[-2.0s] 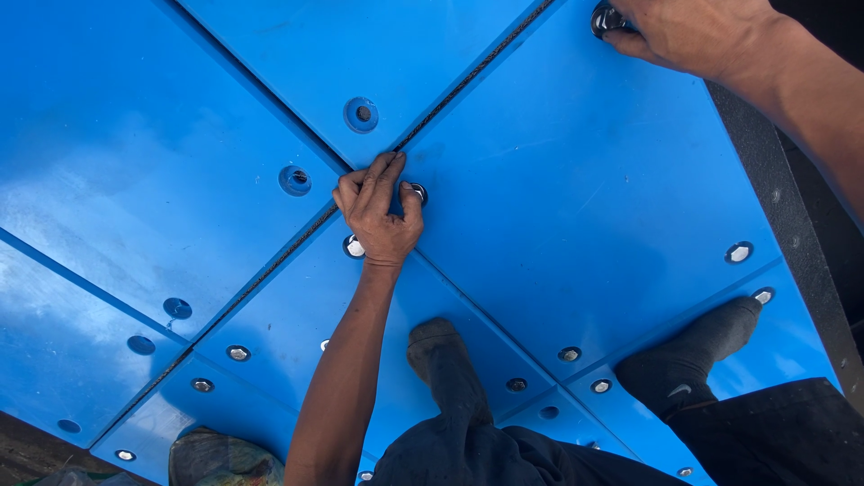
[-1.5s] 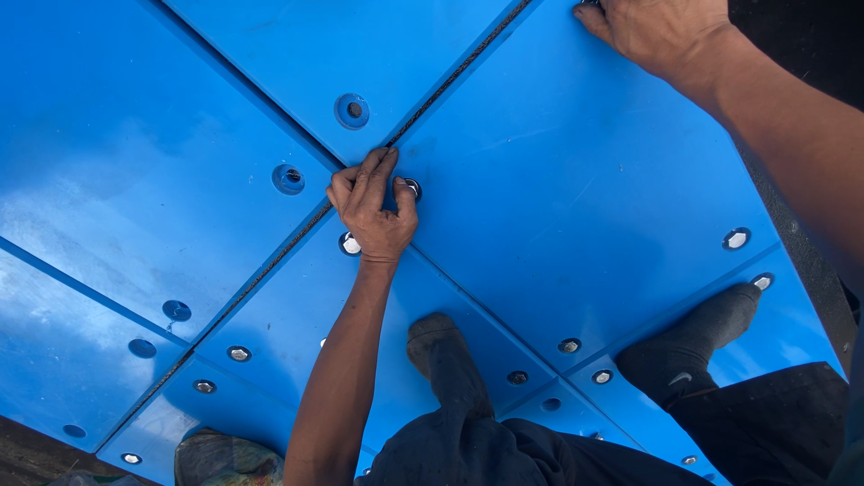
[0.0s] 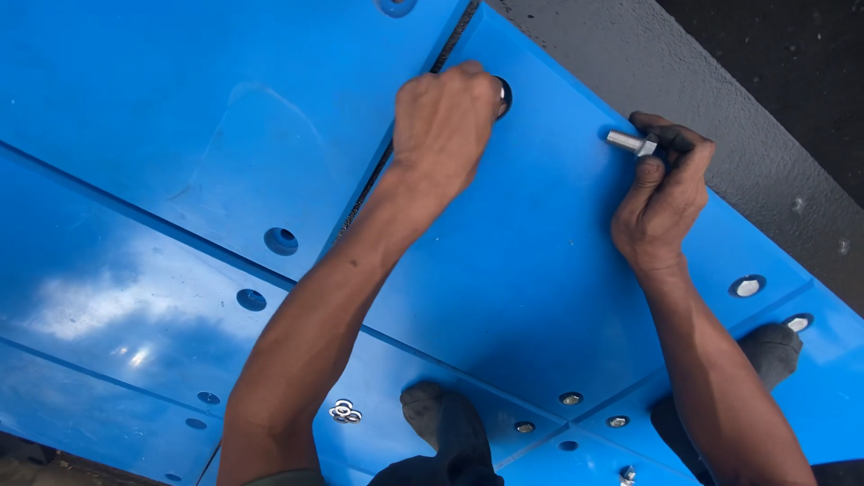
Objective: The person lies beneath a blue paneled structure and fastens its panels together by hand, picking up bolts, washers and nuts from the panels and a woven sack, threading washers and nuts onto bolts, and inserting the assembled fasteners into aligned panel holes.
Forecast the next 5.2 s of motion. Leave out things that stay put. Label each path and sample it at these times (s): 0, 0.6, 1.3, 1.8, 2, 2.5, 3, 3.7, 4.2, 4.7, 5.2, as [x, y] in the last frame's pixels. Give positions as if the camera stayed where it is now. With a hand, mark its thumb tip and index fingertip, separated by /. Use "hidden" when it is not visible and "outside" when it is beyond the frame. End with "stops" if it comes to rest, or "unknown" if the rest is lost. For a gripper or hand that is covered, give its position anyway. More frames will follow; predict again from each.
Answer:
silver hex bolt: [630, 142] [450, 245] [394, 264] [440, 242] [434, 238] [418, 252] [414, 242] [208, 212] stops
flat steel washer: hidden [414, 249] [378, 257] [414, 243] [416, 238] [410, 249] [416, 240] [204, 210] stops
blue square plastic panel: [203, 94] [203, 94] [203, 94] [203, 94] [203, 94] [203, 94] [203, 94] [203, 94] [203, 94] [203, 94] [250, 71]
left hand: [468, 114]/[469, 126] [430, 256]/[426, 253] [414, 257]/[409, 256] [425, 255]/[409, 251] [422, 253]/[396, 216] [430, 257]/[420, 225] [457, 260]/[443, 214] [368, 180]/[335, 158] [375, 188]/[346, 175] [284, 237]/[256, 218] [201, 202]/[202, 185]
right hand: [648, 151]/[658, 144] [494, 233]/[497, 202] [445, 251]/[449, 222] [468, 241]/[458, 220] [457, 236]/[456, 216] [462, 240]/[447, 224] [478, 251]/[467, 218] [641, 198]/[664, 181] [641, 176]/[659, 169] [517, 81]/[504, 61] outside

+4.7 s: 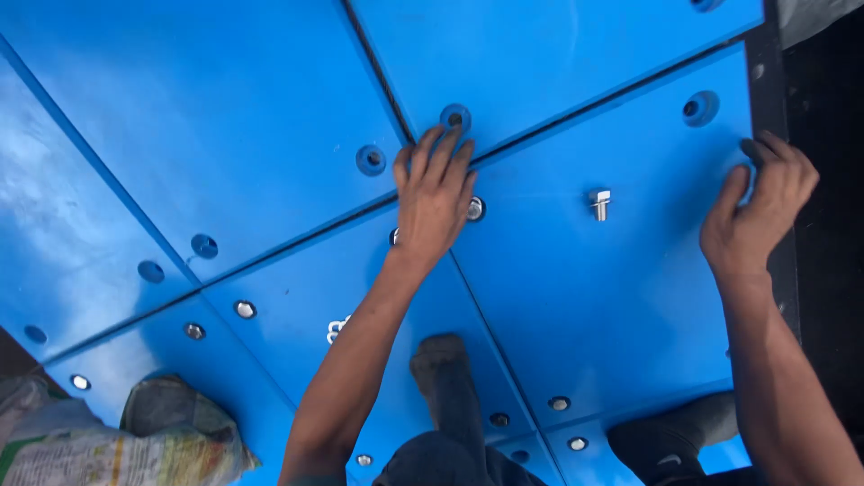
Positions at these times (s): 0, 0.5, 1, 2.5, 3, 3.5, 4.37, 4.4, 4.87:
blue square plastic panel: [540, 40] [471, 12] outside outside outside [274, 81] stops
left hand: [472, 173]/[470, 144] [399, 95]/[412, 82] [422, 127]/[402, 88] [433, 119]/[434, 90] [429, 122]/[432, 93] [304, 138]/[303, 115] outside outside outside
right hand: [742, 171]/[745, 152] outside [685, 7]/outside outside unknown

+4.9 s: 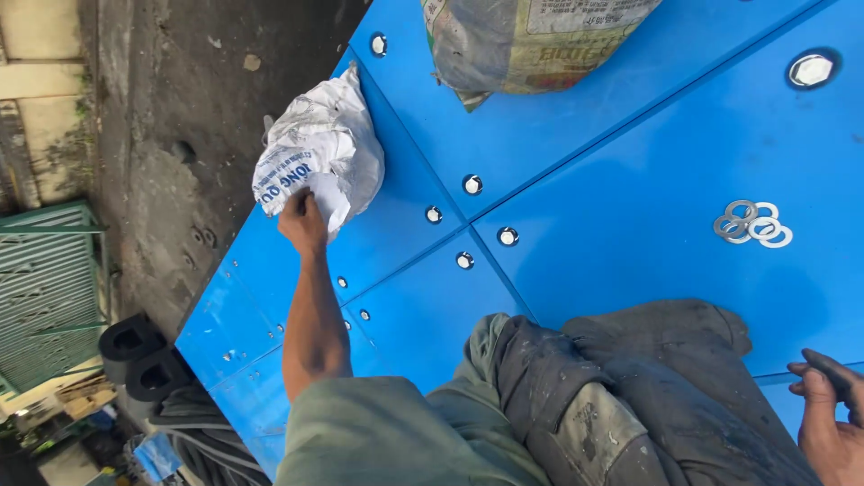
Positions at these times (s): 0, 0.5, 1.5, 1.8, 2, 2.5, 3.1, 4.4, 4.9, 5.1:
flat steel washer: [764, 228] [764, 228] [764, 228] [764, 228] [764, 228] [764, 228] outside hidden outside outside
left hand: [309, 190]/[306, 185] [352, 120]/[342, 123] [361, 180]/[355, 153] [360, 159]/[357, 153] [350, 182]/[353, 180] outside outside outside outside outside
right hand: [817, 379]/[816, 368] [843, 400]/[843, 384] [820, 320]/[808, 294] [848, 325]/[841, 296] outside outside outside unknown

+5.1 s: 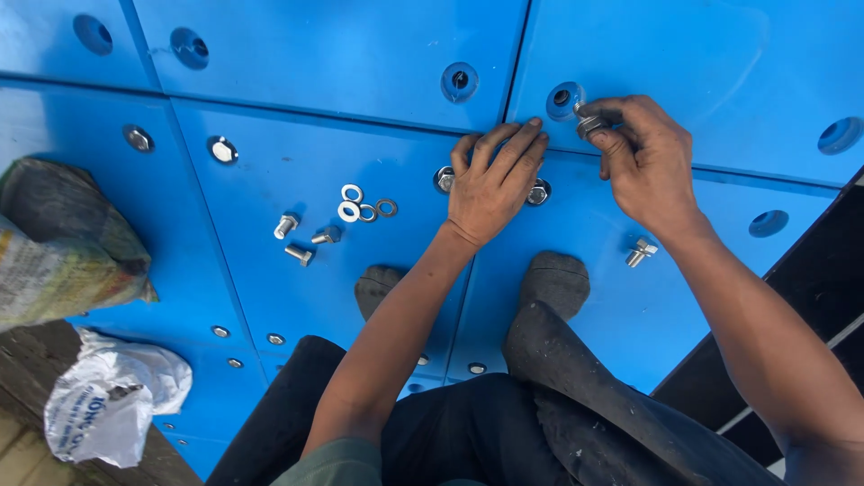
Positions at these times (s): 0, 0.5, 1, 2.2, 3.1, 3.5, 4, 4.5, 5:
silver hex bolt: [589, 121] [576, 127] [560, 125] [542, 127] [569, 118] [557, 124] [564, 122] hidden hidden
silver hex bolt: [286, 225] [286, 225] [286, 225] [252, 229] [302, 230] [333, 220] [371, 207] [393, 191] [417, 201]
flat steel washer: [589, 124] [566, 129] [544, 134] hidden [539, 158] stops
flat steel washer: [386, 208] [386, 208] [386, 208] [386, 208] [386, 208] [376, 230] [399, 224] [426, 216] [457, 207]
left hand: [539, 163]/[544, 137] [546, 177]/[561, 155] [535, 195]/[557, 163] [264, 224]/[252, 220] [320, 216]/[312, 219] [398, 230]/[377, 213] [403, 202]/[384, 206] [425, 181]/[414, 192] [446, 187]/[457, 196]
right hand: [595, 129]/[588, 114] [590, 130]/[596, 115] [575, 128]/[582, 112] [558, 139]/[597, 134] [576, 134]/[624, 120] [557, 131]/[596, 117] [580, 130]/[590, 119] [562, 127]/[599, 122] [556, 122]/[559, 111]

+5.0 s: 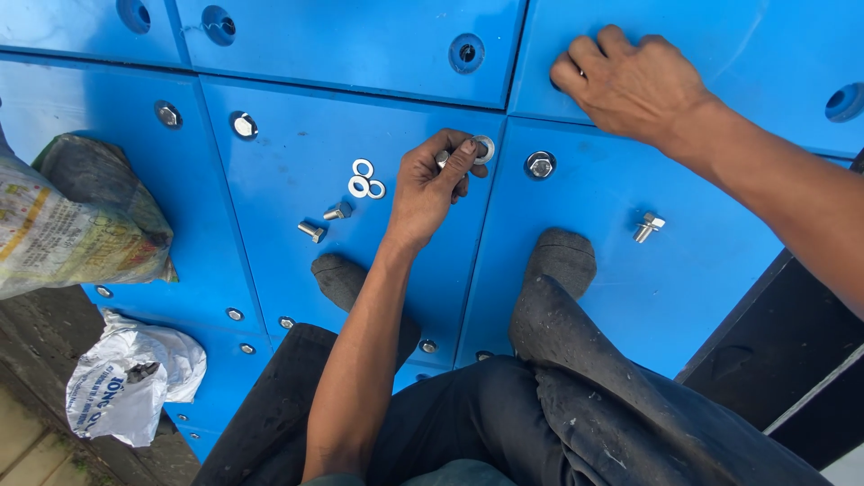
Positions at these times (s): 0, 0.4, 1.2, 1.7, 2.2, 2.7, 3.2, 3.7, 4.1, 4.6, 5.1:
silver hex bolt: [443, 159] [450, 151] [531, 191] [605, 203] [622, 217] [613, 231] [711, 246] [738, 189] [736, 184] [717, 185] [701, 136]
flat steel washer: [481, 149] [496, 144] [606, 182] [680, 208] [706, 219] [743, 242] [778, 264] [792, 197] [780, 190] [766, 193] [724, 144]
left hand: [471, 142]/[483, 154] [482, 137]/[492, 152] [565, 152]/[558, 128] [663, 148]/[652, 128] [698, 179]/[668, 148] [687, 190]/[646, 153] [678, 212]/[690, 175] [659, 198]/[701, 174] [654, 192]/[700, 181] [662, 204]/[701, 190] [393, 179]/[430, 171]
right hand: [581, 79]/[583, 66] [560, 99]/[588, 75] [559, 186]/[556, 164] [647, 211]/[631, 186] [677, 218]/[677, 204] [614, 264]/[661, 228] [759, 267]/[732, 249] [759, 209]/[764, 203] [756, 201]/[755, 198] [763, 191]/[756, 182] [707, 140]/[725, 138]

